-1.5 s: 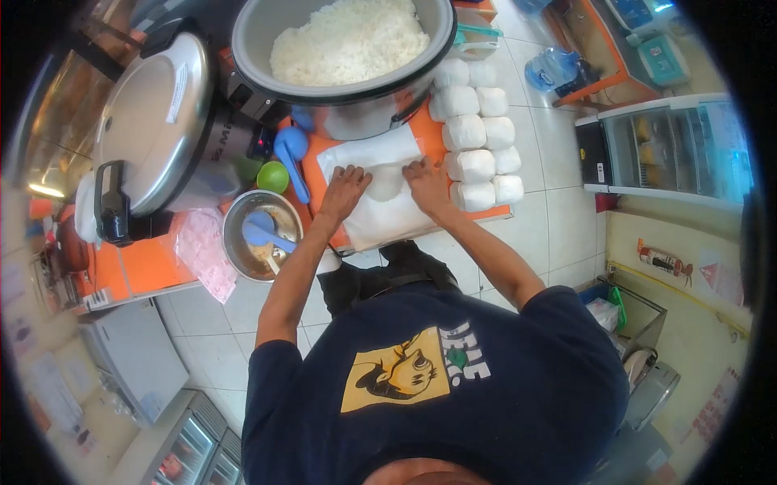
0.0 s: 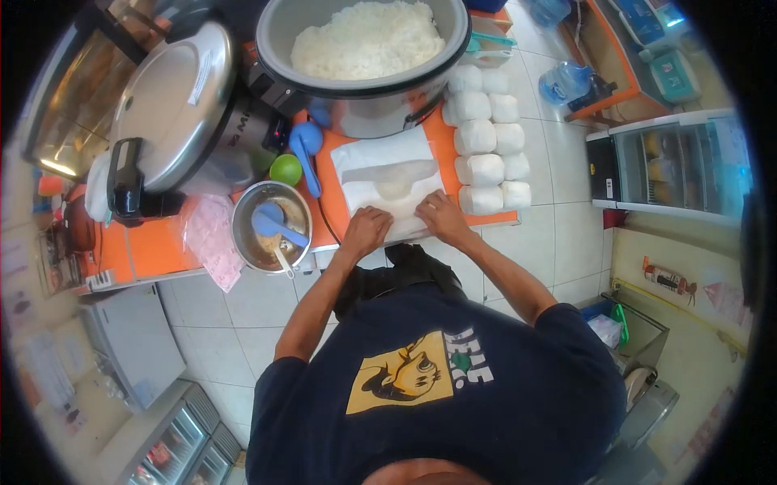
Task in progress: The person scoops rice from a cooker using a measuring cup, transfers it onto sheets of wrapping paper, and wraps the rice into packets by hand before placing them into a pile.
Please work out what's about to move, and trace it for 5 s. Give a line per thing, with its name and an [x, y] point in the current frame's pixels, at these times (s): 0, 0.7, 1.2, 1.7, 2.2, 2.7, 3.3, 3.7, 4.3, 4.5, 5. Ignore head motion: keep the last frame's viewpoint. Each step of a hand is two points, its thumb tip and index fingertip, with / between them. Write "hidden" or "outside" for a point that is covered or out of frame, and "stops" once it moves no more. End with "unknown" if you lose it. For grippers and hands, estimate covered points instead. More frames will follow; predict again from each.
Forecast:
left hand: [390, 220]/[389, 216] [384, 198]/[384, 192] [383, 189]/[385, 180] [379, 202]/[383, 186] [361, 180]/[350, 174] [389, 181]/[386, 176] [391, 169]/[389, 160] [396, 182]/[395, 172] [374, 180]/[374, 163] [376, 176]/[375, 174] [373, 202]/[375, 191]
right hand: [418, 219]/[418, 210] [408, 199]/[392, 182] [421, 206]/[421, 189] [408, 189]/[407, 187] [407, 178]/[407, 177] [416, 190]/[425, 173] [410, 162]/[410, 162] [394, 194]/[403, 170] [427, 176]/[431, 166] [420, 181]/[426, 169] [424, 200]/[419, 190]

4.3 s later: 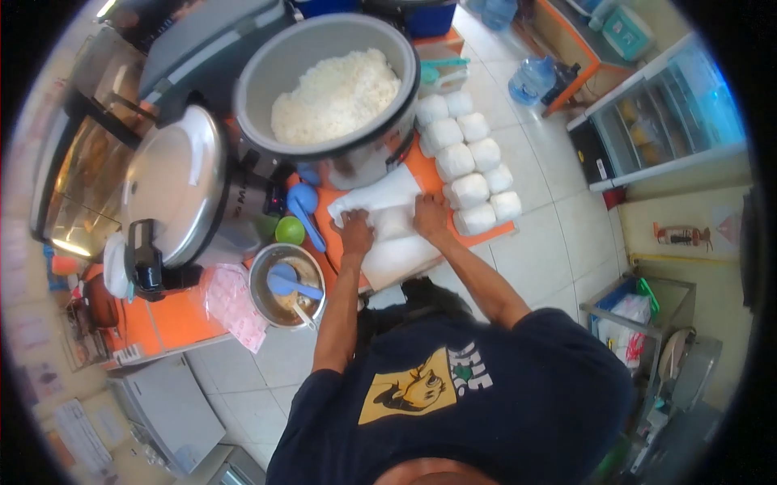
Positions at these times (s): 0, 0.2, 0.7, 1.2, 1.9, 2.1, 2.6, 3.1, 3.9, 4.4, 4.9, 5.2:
rice portion in white wrapping paper: [392, 222] [394, 224] [393, 231] [391, 231] [390, 227] [387, 231] [384, 215] [388, 211] [393, 202] [443, 196] [452, 192] [456, 191]
left hand: [371, 225]/[368, 210] [373, 221]/[371, 219] [374, 245]/[374, 235] [367, 242]/[370, 237] [373, 235]/[361, 232] [376, 243]/[375, 242] [378, 217]/[374, 215] [363, 203]/[382, 202] [374, 195]/[397, 185] [424, 194]/[436, 185] [429, 188]/[451, 184] [430, 184]/[454, 182]
right hand: [418, 210]/[420, 200] [413, 216]/[416, 204] [420, 233]/[413, 225] [420, 230]/[413, 228] [406, 214]/[408, 210] [395, 227]/[406, 224] [389, 216]/[395, 205] [383, 211]/[396, 194] [398, 196]/[407, 184] [451, 192]/[461, 178] [454, 193]/[468, 184] [460, 196]/[473, 186]

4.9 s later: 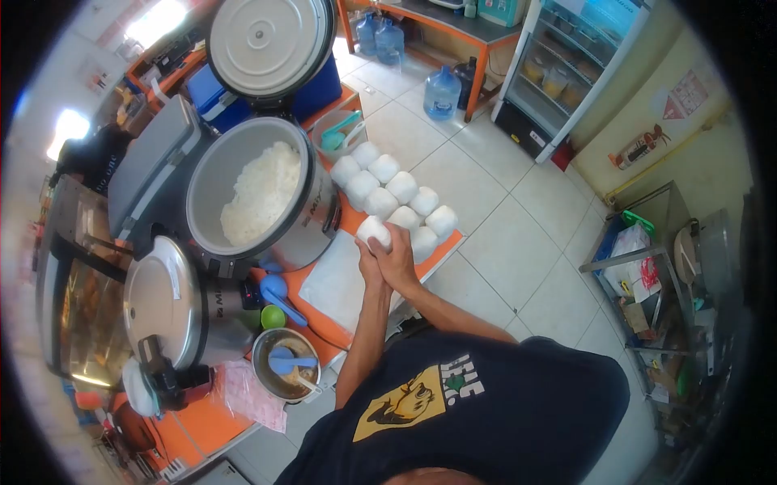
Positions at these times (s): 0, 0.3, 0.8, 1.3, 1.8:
rice portion in white wrapping paper: [374, 233] [378, 230] [398, 237] [432, 191] [422, 197]
left hand: [355, 238]/[375, 226] [356, 234]/[377, 223] [385, 238]/[389, 232] [409, 235]/[396, 213] [405, 230]/[394, 208]
right hand: [371, 233]/[383, 220] [377, 233]/[388, 219] [397, 232]/[405, 226] [428, 190]/[440, 180] [419, 199]/[418, 187]

